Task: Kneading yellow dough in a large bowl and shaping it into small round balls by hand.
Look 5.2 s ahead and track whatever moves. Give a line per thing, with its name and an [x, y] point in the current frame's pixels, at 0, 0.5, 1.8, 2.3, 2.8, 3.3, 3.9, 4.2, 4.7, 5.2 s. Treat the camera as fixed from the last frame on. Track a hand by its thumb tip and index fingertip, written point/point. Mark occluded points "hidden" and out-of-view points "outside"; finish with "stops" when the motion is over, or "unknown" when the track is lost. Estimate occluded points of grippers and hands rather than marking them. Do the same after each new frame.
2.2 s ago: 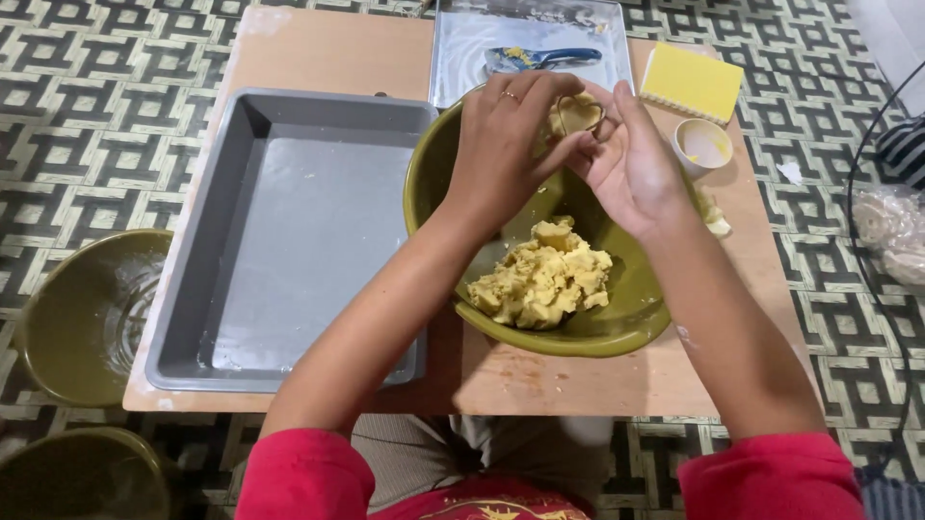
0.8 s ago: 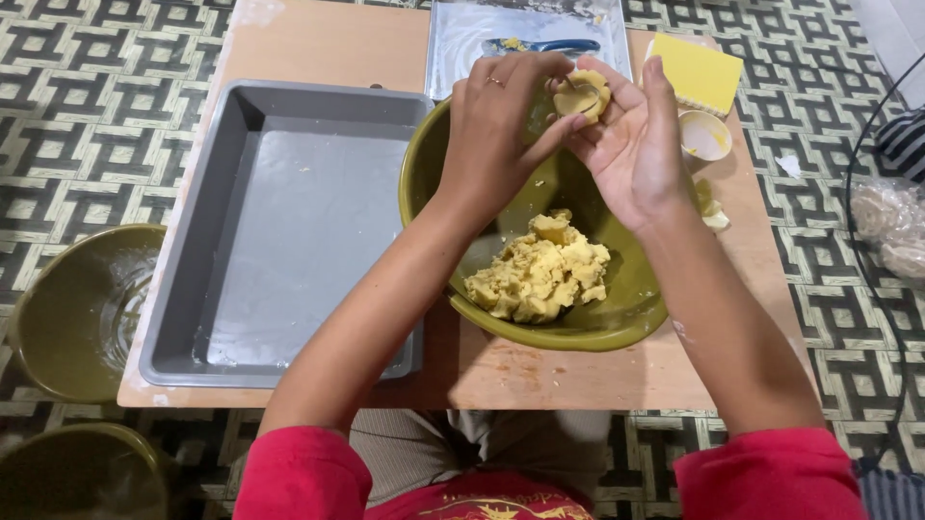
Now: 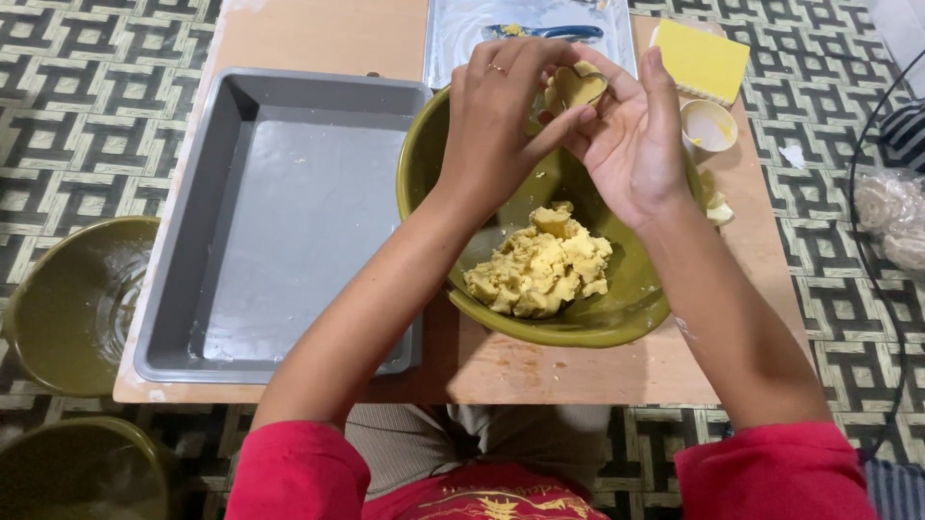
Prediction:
small piece of yellow dough: [577, 88] [576, 88] [581, 93] [590, 88] [592, 87] [593, 89] [596, 90] [596, 88] stops
left hand: [583, 107]/[569, 65] [585, 107]/[566, 71] [582, 107]/[582, 66] [581, 106]/[587, 77] [584, 108]/[588, 80] [585, 107]/[583, 86] [586, 99]/[581, 90] [584, 95]/[578, 92] [586, 96]/[580, 93] [580, 96]/[585, 62]
right hand: [653, 54]/[574, 46] [654, 54]/[574, 46] [654, 54]/[579, 50] [659, 55]/[584, 48] [663, 58]/[588, 47] [663, 61]/[589, 49] [663, 63]/[591, 50] [660, 64]/[590, 49] [660, 67]/[591, 48] [629, 79]/[598, 36]

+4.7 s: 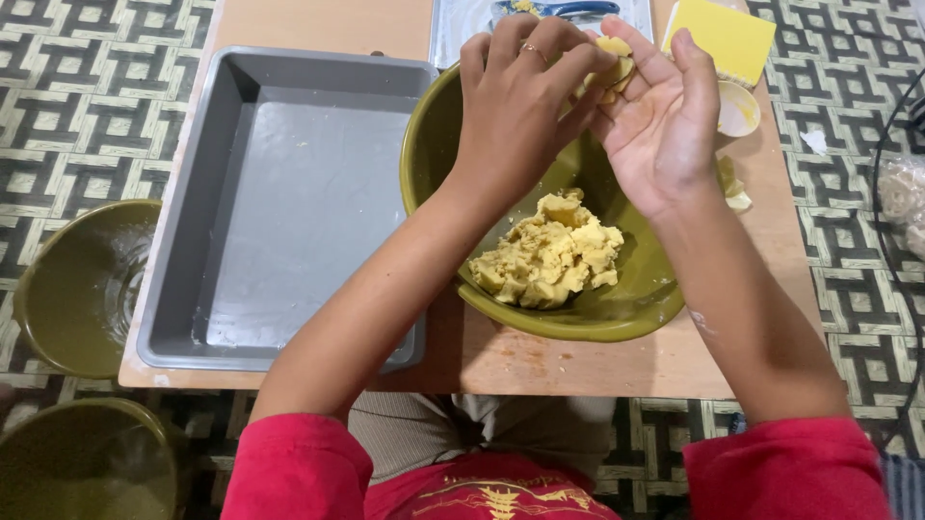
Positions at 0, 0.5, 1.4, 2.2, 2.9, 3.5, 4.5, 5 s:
small piece of yellow dough: [611, 65] [607, 59] [604, 53] [567, 73] [564, 81] [554, 77] [552, 82] [558, 85]
metal cookie cutter: [608, 72] [607, 62] [601, 59] [565, 75] [566, 84] stops
left hand: [601, 74]/[594, 70] [594, 74]/[600, 36] [584, 84]/[580, 33] [555, 99]/[548, 53] [536, 109]/[543, 46] [534, 100]/[533, 36] [530, 107]/[534, 41] [535, 109]/[539, 40]
right hand: [683, 41]/[607, 22] [648, 55]/[615, 8] [627, 69]/[620, 0] [592, 73]/[573, 35] [596, 62]/[572, 38] [579, 80]/[565, 55] [596, 71]/[594, 62] [575, 82]/[571, 73]

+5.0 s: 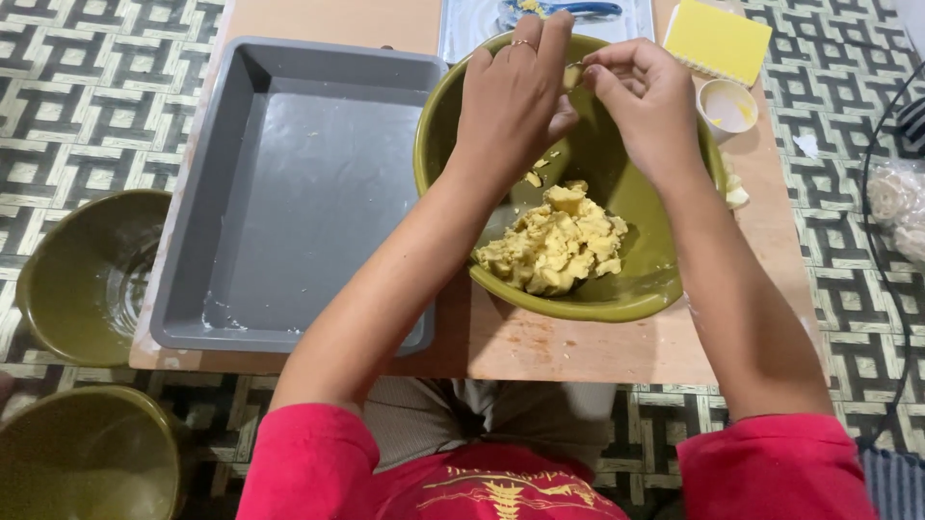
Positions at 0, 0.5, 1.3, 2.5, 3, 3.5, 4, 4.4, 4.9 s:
small piece of yellow dough: [571, 77] [571, 73] hidden hidden hidden [608, 71] [607, 74] [603, 84] [595, 95]
metal cookie cutter: [575, 75] [577, 73] [582, 91] [600, 84] [601, 87] [602, 79] [602, 80] [599, 88] [592, 94]
left hand: [548, 99]/[555, 32] [543, 97]/[555, 31] [577, 106]/[575, 36] [556, 67]/[593, 35] [567, 80]/[598, 38] [554, 64]/[592, 36] [557, 67]/[592, 41] [572, 71]/[595, 43] [560, 91]/[594, 33]
right hand: [589, 73]/[585, 65] [609, 66]/[609, 54] [580, 73]/[576, 52] [589, 75]/[592, 55] [586, 68]/[585, 54] [589, 79]/[586, 53] [583, 79]/[585, 53] [576, 80]/[578, 59] [600, 72]/[586, 81]

